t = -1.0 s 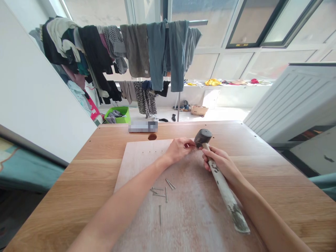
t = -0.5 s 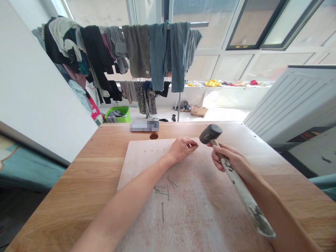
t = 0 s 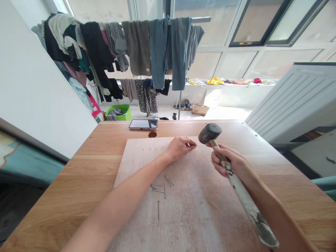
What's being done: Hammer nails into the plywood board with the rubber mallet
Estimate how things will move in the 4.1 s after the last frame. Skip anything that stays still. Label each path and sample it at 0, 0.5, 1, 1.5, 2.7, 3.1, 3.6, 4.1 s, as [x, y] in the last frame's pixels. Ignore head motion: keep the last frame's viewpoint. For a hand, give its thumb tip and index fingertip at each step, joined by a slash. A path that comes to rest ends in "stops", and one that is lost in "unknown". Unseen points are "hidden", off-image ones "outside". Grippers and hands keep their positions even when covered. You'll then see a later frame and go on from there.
rubber mallet with white handle: [233, 178] [230, 181] [228, 181] [224, 180] [223, 178] [218, 178] [216, 178] [218, 181]
steel nail: [169, 181] [169, 181] [169, 181] [169, 181] [188, 144] stops
left hand: [196, 147]/[198, 147] [195, 147]/[197, 147] [195, 147]/[197, 148] [196, 149]/[195, 146] [185, 147]/[189, 145] [187, 145]/[189, 143] stops
right hand: [213, 146]/[206, 143] [212, 147]/[204, 144] [208, 150]/[201, 147] [207, 148]/[200, 147] [208, 148]/[201, 145] [205, 150]/[196, 146] [203, 151]/[195, 147] [200, 153]/[193, 149]

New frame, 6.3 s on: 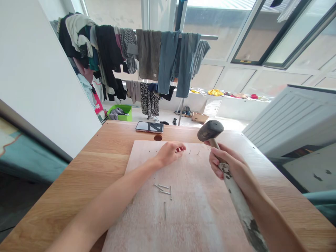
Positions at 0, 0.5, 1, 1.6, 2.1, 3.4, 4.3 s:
rubber mallet with white handle: [230, 182] [207, 185] [204, 188] [206, 186] [208, 184] [201, 188] [199, 188]
steel nail: [171, 193] [171, 193] [171, 193] [171, 193] [175, 195] [177, 148] hidden
left hand: [182, 153]/[186, 153] [183, 153]/[187, 145] [180, 153]/[185, 147] [176, 166]/[178, 159] [172, 196]/[172, 195] [176, 153]/[178, 148] [172, 155]/[172, 150]
right hand: [211, 147]/[204, 143] [195, 157]/[189, 151] [189, 162]/[185, 156] [194, 160]/[189, 155] [199, 158]/[194, 152] [190, 160]/[184, 154] [186, 162]/[180, 157]

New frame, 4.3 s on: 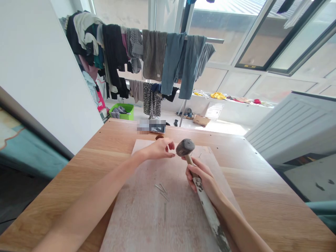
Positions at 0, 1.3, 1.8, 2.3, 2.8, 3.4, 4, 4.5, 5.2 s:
rubber mallet with white handle: [201, 190] [204, 189] [200, 189] [193, 190] [194, 191] [197, 190] [196, 189] [197, 190] [186, 184]
steel nail: [163, 188] [167, 150] [170, 151] stops
steel nail: [160, 188] [160, 188] [160, 188] [160, 188] [160, 188] [161, 189] [164, 153] stops
left hand: [174, 156]/[174, 151] [164, 154]/[167, 155] [169, 153]/[171, 154] [167, 154]/[170, 155] [167, 154]/[170, 155] [157, 188]/[159, 184] [159, 160]/[161, 160] [161, 153]/[164, 154] [164, 153]/[165, 153]
right hand: [188, 164]/[182, 159] [193, 161]/[188, 155] [189, 162]/[182, 156] [182, 164]/[176, 158] [182, 165]/[175, 159] [186, 163]/[179, 156] [186, 163]/[180, 157] [186, 163]/[180, 157] [175, 156]/[171, 154]

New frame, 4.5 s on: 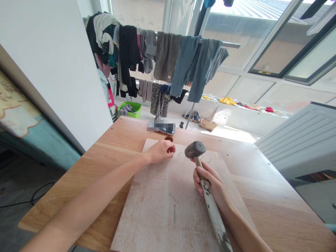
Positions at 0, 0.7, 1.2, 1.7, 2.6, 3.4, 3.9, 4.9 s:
rubber mallet with white handle: [208, 194] [198, 187] [194, 192] [194, 191] [196, 190] [195, 191] [192, 190] [189, 193]
steel nail: [174, 199] [174, 199] [174, 199] [174, 199] [168, 149] stops
left hand: [171, 154]/[174, 154] [174, 154]/[174, 154] [171, 153]/[174, 155] [172, 156]/[170, 151] [162, 155]/[164, 156] [163, 151]/[165, 153] [167, 152]/[169, 153] [166, 153]/[168, 152]
right hand: [198, 166]/[191, 159] [188, 158]/[183, 156] [183, 162]/[178, 157] [183, 162]/[178, 158] [189, 160]/[183, 154] [186, 161]/[180, 155] [184, 162]/[178, 155] [178, 165]/[172, 160]

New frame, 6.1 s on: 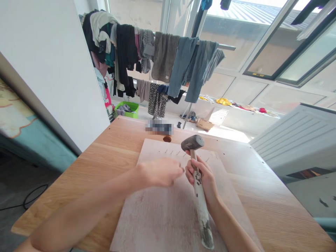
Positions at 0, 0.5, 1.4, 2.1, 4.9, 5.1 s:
rubber mallet with white handle: [199, 188] [195, 189] [183, 186] [177, 187] [200, 194] [200, 194]
steel nail: [183, 170] [163, 147] [160, 148] [158, 149] [165, 155] [165, 155]
left hand: [169, 178]/[173, 181] [159, 150]/[163, 151] [160, 153]/[162, 150] [160, 153]/[161, 151] [176, 150]/[174, 145] [165, 143]/[165, 145]
right hand: [192, 159]/[186, 153] [188, 160]/[182, 154] [169, 159]/[164, 154] [164, 159]/[161, 156] unknown

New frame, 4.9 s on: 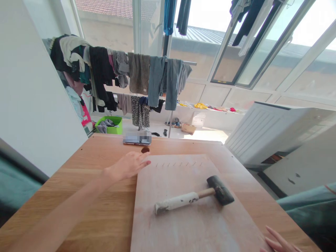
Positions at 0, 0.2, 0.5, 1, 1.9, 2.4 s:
left hand: [150, 161]/[151, 156] [139, 156]/[140, 158] [143, 170]/[143, 166] [146, 167]/[147, 168] [159, 165]/[161, 165] [162, 165]/[164, 164]

